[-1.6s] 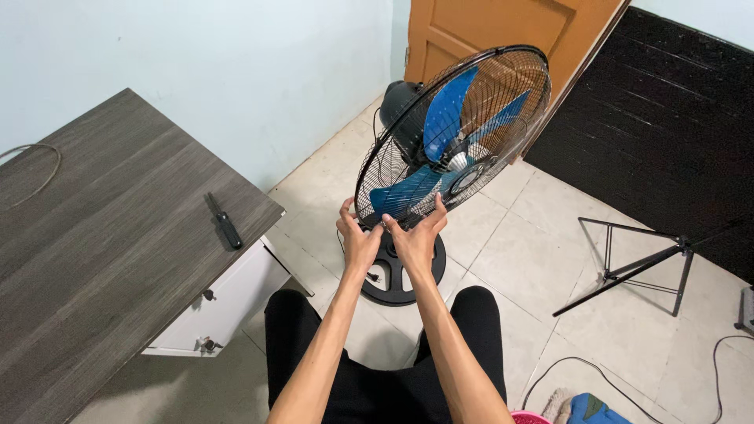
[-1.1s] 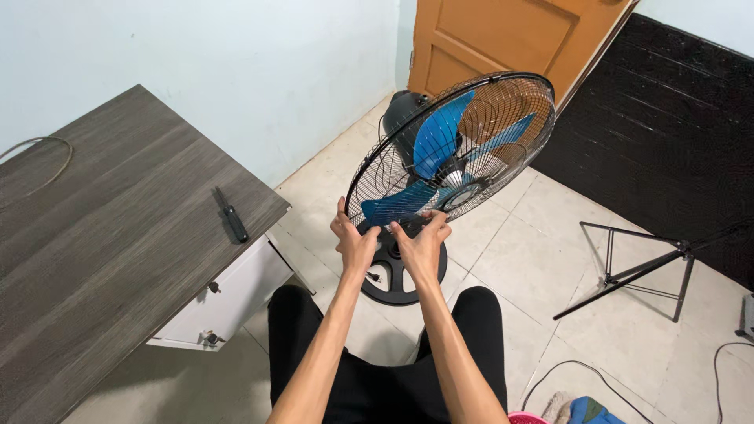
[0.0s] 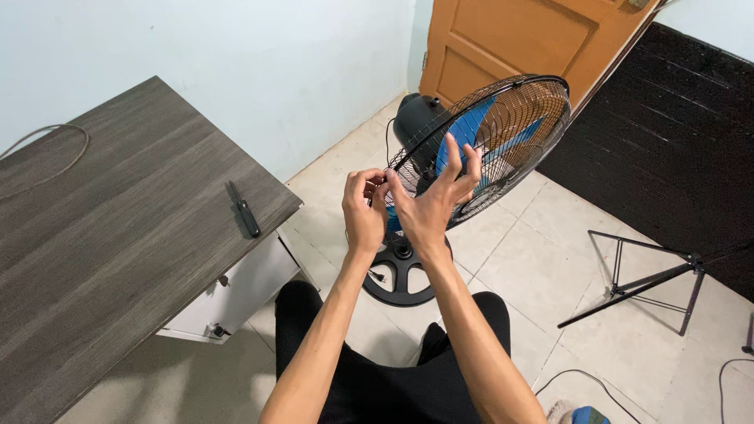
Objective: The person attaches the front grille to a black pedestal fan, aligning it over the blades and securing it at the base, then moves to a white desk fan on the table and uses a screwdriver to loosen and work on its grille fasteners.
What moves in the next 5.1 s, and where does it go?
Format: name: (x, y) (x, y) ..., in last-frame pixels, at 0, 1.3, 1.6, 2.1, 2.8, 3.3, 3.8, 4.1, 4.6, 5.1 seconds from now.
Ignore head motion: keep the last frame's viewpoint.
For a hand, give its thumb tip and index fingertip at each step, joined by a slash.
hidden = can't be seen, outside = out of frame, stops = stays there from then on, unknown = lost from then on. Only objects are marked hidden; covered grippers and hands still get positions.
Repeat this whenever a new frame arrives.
black pedestal fan with blue blades: (471, 153) (476, 157) (473, 153) (477, 158) (460, 170) (457, 168) (452, 163) (442, 156) (433, 145) (424, 141)
left hand: (387, 176)/(383, 166) (378, 174)/(382, 167) (377, 175)/(382, 166) (376, 169)/(376, 161) (364, 169)/(349, 158) (412, 212)/(351, 169) (402, 191)/(342, 143) (391, 180)/(332, 132) (387, 162)/(328, 117) (373, 160)/(318, 113)
right hand: (391, 173)/(450, 138) (382, 173)/(433, 140) (383, 171)/(429, 141) (381, 171)/(427, 139) (439, 208)/(448, 184) (439, 199)/(502, 190) (426, 189)/(491, 189) (418, 181)/(480, 183) (413, 165)/(471, 170) (403, 159)/(459, 163)

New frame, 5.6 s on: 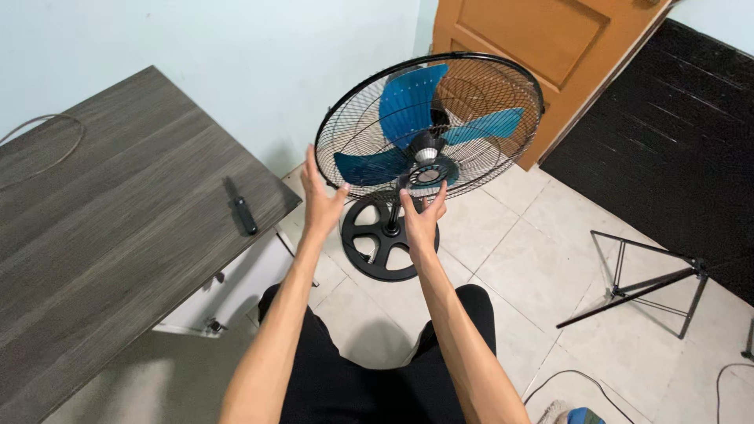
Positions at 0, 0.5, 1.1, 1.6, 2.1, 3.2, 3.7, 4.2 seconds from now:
black pedestal fan with blue blades: (424, 139) (406, 148) stops
left hand: (357, 171)/(309, 116) (296, 230)/(296, 210) (229, 253)/(231, 241) (168, 198)/(169, 189) outside outside outside outside
right hand: (399, 179)/(446, 168) (328, 225)/(342, 188) (275, 239)/(275, 209) (194, 200)/(187, 172) outside outside outside outside

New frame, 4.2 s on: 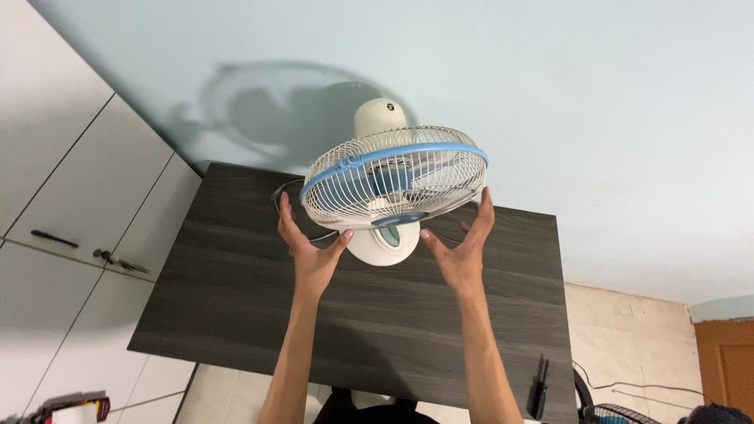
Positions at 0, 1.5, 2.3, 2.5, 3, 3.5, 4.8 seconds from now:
white desk fan with blue trim: (391, 188) (395, 202) (405, 220) (431, 231) (471, 266) (481, 295) (473, 309)
left hand: (354, 236)/(284, 199) (332, 228)/(304, 168) (356, 221)/(342, 143) (404, 229)/(400, 145) (525, 282)/(543, 207) (567, 325)/(592, 267) (579, 369)/(599, 309)
right hand: (418, 235)/(488, 191) (427, 231)/(499, 196) (463, 259)/(511, 249) (497, 284)/(544, 280) (564, 355)/(582, 349) (570, 395)/(566, 393) (563, 413)/(559, 423)

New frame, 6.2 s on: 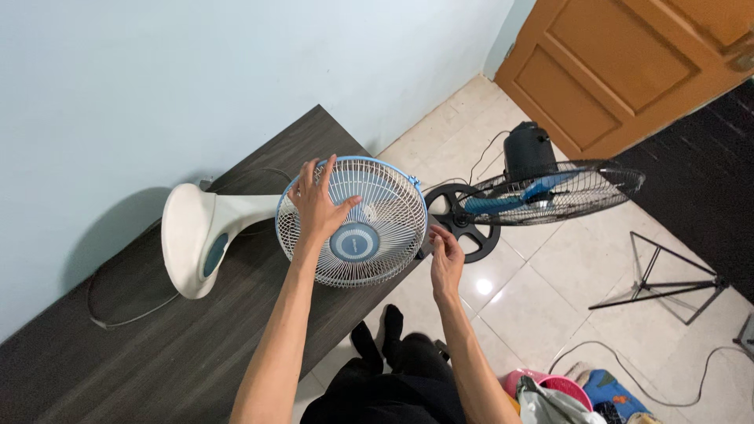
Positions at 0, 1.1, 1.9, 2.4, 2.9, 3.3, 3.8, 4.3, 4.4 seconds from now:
white desk fan with blue trim: (316, 226) (323, 217) (312, 214) (312, 213) (311, 213) (307, 216) (314, 206) (323, 200) (322, 199)
black-handled screwdriver: hidden hidden hidden (414, 237) (427, 219) (442, 216) (435, 188) (419, 187) (420, 187)
left hand: (372, 193)/(337, 144) (408, 223)/(408, 164) (396, 210)/(394, 156) (401, 212)/(394, 154) (405, 210)/(398, 151) (405, 209)/(398, 150) (406, 186)/(398, 148) (409, 156)/(406, 152) (408, 156)/(405, 152)
right hand: (436, 230)/(430, 220) (400, 229)/(428, 185) (399, 227)/(416, 184) (406, 236)/(416, 213) (426, 223)/(429, 208) (432, 204)/(430, 209) (439, 178)/(421, 185) (426, 175)/(421, 173) (425, 174)/(421, 171)

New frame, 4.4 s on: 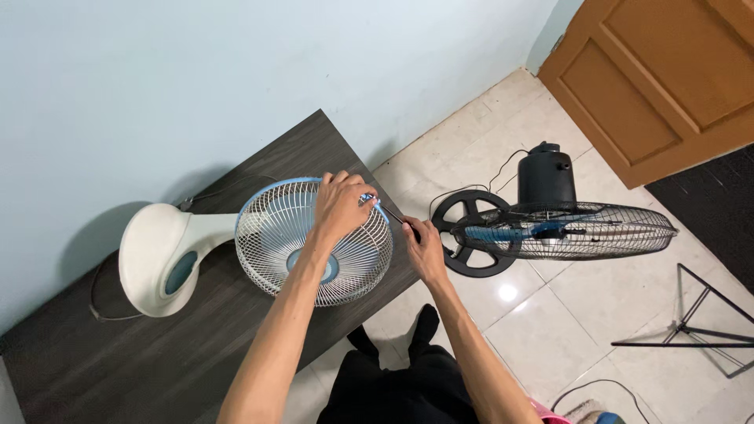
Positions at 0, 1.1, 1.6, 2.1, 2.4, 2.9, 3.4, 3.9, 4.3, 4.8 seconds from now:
left hand: (381, 197)/(379, 192) (377, 198)/(377, 197) (377, 201)/(376, 199) (379, 200)/(377, 200) (383, 210)/(381, 201) stops
right hand: (401, 217)/(400, 210) (399, 215)/(396, 211) (397, 213)/(393, 213) (396, 210)/(390, 217) (395, 220)/(396, 218) (399, 214)/(397, 233) (397, 215)/(392, 234) (396, 218)/(403, 228) (398, 217)/(393, 229) (399, 221)/(400, 227)

